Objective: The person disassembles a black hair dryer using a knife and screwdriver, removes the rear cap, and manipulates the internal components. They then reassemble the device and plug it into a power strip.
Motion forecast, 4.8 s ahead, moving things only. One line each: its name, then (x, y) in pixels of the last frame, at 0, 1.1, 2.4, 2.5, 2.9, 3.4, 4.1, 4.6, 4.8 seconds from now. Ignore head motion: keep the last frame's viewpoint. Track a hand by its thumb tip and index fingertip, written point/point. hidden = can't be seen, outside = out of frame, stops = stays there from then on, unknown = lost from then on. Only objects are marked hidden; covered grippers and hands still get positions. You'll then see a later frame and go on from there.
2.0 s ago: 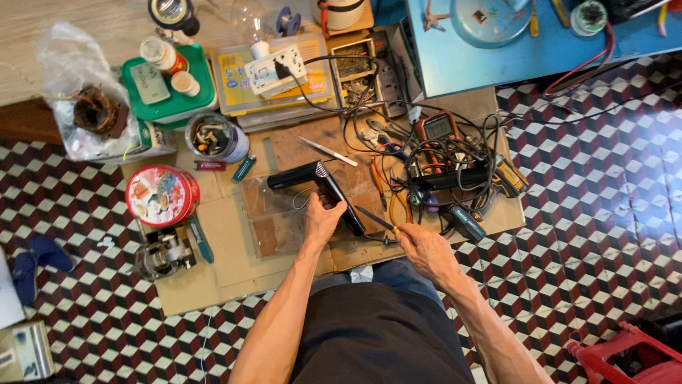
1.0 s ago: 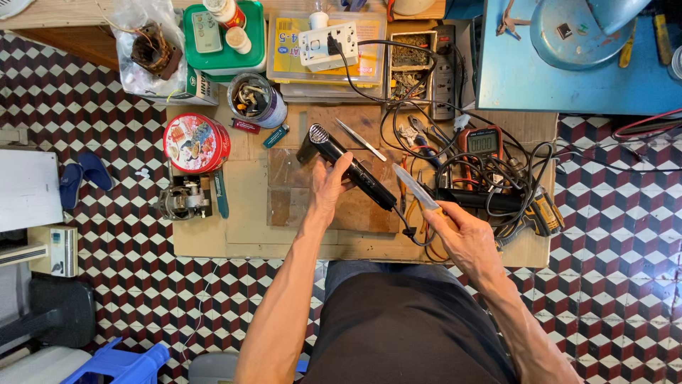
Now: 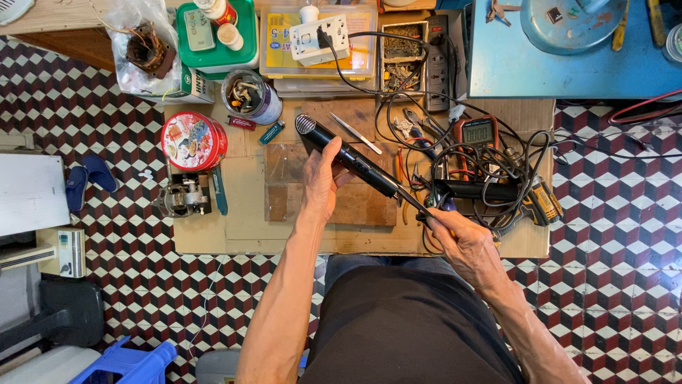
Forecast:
black hair dryer: (338, 150) (333, 145) (334, 161) (334, 161) (333, 166) (331, 169) (330, 168) (327, 167) (319, 172)
knife with orange handle: (424, 211) (410, 202) (387, 201) (384, 199) hidden hidden hidden hidden hidden
left hand: (337, 143)/(339, 145) (344, 150)/(338, 138) (348, 165)/(333, 158) (348, 166)/(334, 158) (364, 185)/(354, 178) (364, 186)/(351, 180) (363, 185)/(351, 184) (367, 189)/(354, 188) (361, 191)/(358, 186)
right hand: (433, 224)/(428, 210) (416, 214)/(411, 201) (391, 204)/(397, 206) (391, 202)/(398, 203) (396, 205)/(399, 205) (396, 209)/(400, 211) (391, 203)/(400, 210) (391, 207)/(393, 204) (392, 217)/(399, 216)

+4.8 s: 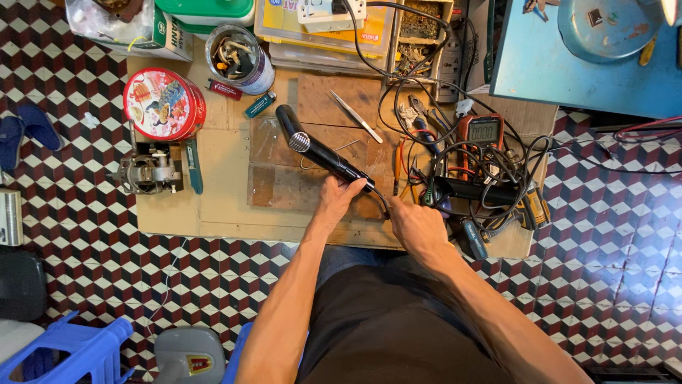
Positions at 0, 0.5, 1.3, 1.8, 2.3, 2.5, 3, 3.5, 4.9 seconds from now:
black hair dryer: (320, 156) (319, 163) (328, 165) (342, 153) (346, 144) (344, 145) (338, 148) (337, 156) (355, 163)
knife with orange handle: hidden (436, 195) (440, 200) (442, 204) (448, 201) (449, 203) (463, 205) (464, 206) (436, 222)
left hand: (364, 180)/(359, 174) (382, 202)/(381, 174) (387, 207)/(389, 181) (366, 157)/(361, 143) (330, 144)/(368, 138) (371, 153)/(369, 139) (358, 149)/(355, 145) (347, 153)/(352, 155) (343, 158)/(363, 159)
right hand: (395, 212)/(401, 211) (415, 206)/(401, 195) (413, 213)/(404, 190) (409, 210)/(407, 182) (416, 212)/(412, 187) (416, 211)/(412, 184) (429, 210)/(425, 189) (432, 208)/(422, 198) (409, 225)/(409, 209)

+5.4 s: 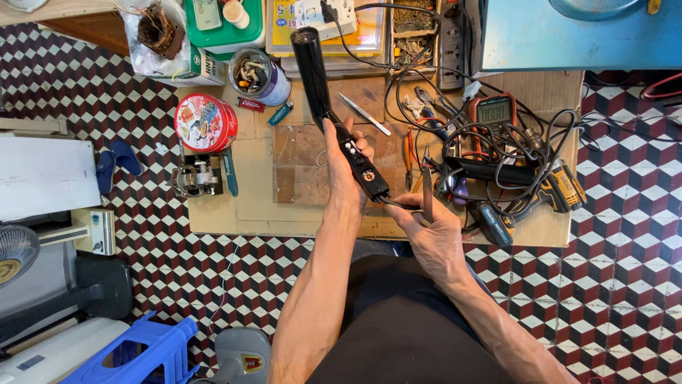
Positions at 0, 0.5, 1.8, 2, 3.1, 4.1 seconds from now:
black hair dryer: (339, 133) (350, 155) (359, 163) (362, 156) (371, 154) (379, 168)
knife with orange handle: (428, 208) (430, 204) (424, 177) (427, 175) (438, 146) (441, 190)
left hand: (323, 122)/(351, 117) (336, 142)/(363, 144) (355, 171)/(356, 183) (390, 182)/(382, 152) (401, 171)/(395, 155) (414, 181)/(413, 151)
right hand: (393, 213)/(394, 206) (394, 204)/(391, 201) (402, 173)/(397, 173) (403, 170)/(397, 173) (409, 140)/(405, 148) (421, 175)/(414, 172)

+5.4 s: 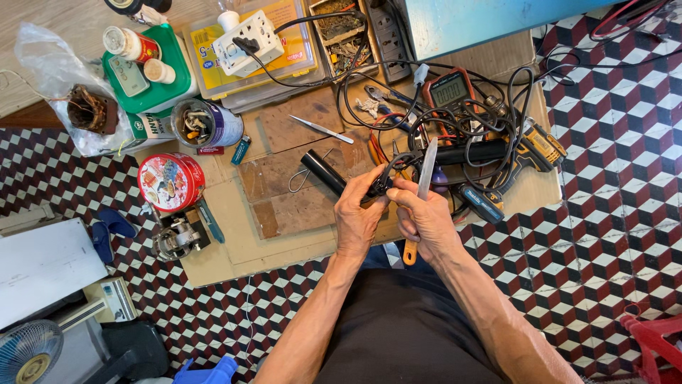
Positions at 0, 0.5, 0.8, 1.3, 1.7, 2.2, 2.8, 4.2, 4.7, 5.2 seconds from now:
black hair dryer: (347, 189) (348, 191) (354, 195) (373, 202) (362, 206) (343, 208) (339, 213) (296, 202) (285, 200) (298, 185)
knife with orange handle: (422, 195) (427, 200) (435, 205) (458, 207) (454, 210) (453, 207) (448, 205) (351, 136) (352, 129) (352, 129)
thin bent metal wire: (302, 178) (302, 178) (302, 178) (302, 178) (302, 178) (302, 178) (302, 178) (302, 178) (288, 162) (349, 210)
left hand: (389, 194)/(382, 165) (392, 199)/(383, 168) (404, 206)/(392, 172) (391, 221)/(382, 209) (371, 200)/(380, 200) (361, 202)/(356, 198) (356, 204)/(355, 201) (302, 195)/(294, 198) (290, 192)/(289, 194) (300, 179)/(302, 178)
right hand: (394, 193)/(392, 183) (398, 195)/(395, 186) (407, 202)/(404, 190) (424, 206)/(420, 198) (428, 211)/(417, 192) (430, 202)/(417, 191) (428, 200)/(412, 196) (353, 138)/(356, 133) (325, 162)/(318, 152) (356, 208)/(352, 194)

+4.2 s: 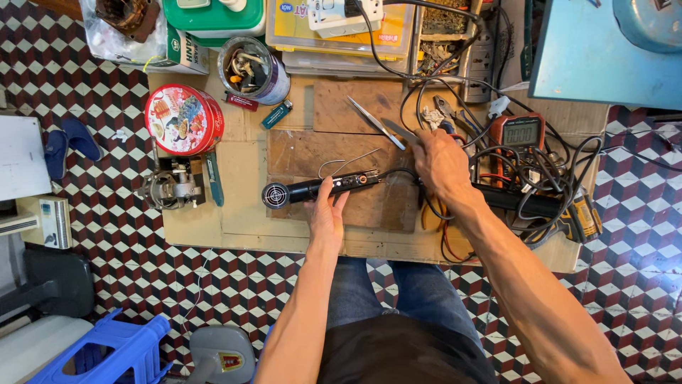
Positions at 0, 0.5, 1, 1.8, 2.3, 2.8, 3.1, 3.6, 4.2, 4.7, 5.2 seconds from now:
black hair dryer: (319, 188) (310, 183) (334, 173) (320, 165) (327, 165) (316, 164) (318, 163) (321, 165) (325, 178) (322, 176) (328, 166)
thin bent metal wire: (345, 162) (335, 146) (391, 218) (384, 224) (396, 195) (390, 186) (389, 183) (384, 181) (384, 178) (394, 191) (395, 182)
left hand: (329, 183)/(315, 182) (321, 178)/(313, 177) (341, 168)/(338, 166) (333, 164)/(329, 161) (339, 162)/(326, 157) (330, 161)/(324, 158) (331, 161)/(326, 158) (334, 165)/(329, 158) (337, 170)/(335, 176) (334, 168)/(319, 168) (340, 162)/(317, 158)
right hand: (414, 142)/(416, 137) (365, 156)/(361, 143) (389, 215)/(390, 199) (374, 231)/(379, 210) (395, 194)/(397, 177) (391, 186)/(388, 173) (390, 186)/(386, 171) (384, 184)/(380, 173) (381, 179)/(388, 171) (392, 194)/(393, 184) (396, 188)/(397, 181)

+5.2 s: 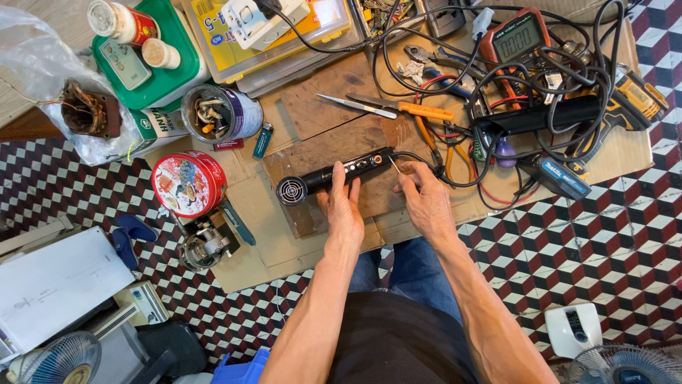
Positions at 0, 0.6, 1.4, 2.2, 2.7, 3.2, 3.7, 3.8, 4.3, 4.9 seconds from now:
black hair dryer: (330, 176) (326, 171) (327, 168) (327, 152) (325, 154) (319, 157) stops
thin bent metal wire: (399, 171) (387, 156) (390, 149) (397, 146) (392, 150) (383, 151) (382, 151) (379, 154) (372, 157) (373, 158)
left hand: (338, 170)/(320, 171) (335, 164)/(328, 157) (339, 161)/(330, 154) (333, 147)/(335, 146) (332, 151)/(337, 145) (335, 157)/(336, 145) (338, 161)/(336, 145) stops
right hand: (403, 176)/(403, 167) (365, 167)/(385, 145) (372, 164)/(381, 151) (372, 159)/(380, 156) (367, 162)/(377, 155) (354, 159)/(377, 157) (357, 162)/(379, 152) (356, 165)/(370, 151) (355, 168)/(363, 161) (355, 166)/(364, 166)

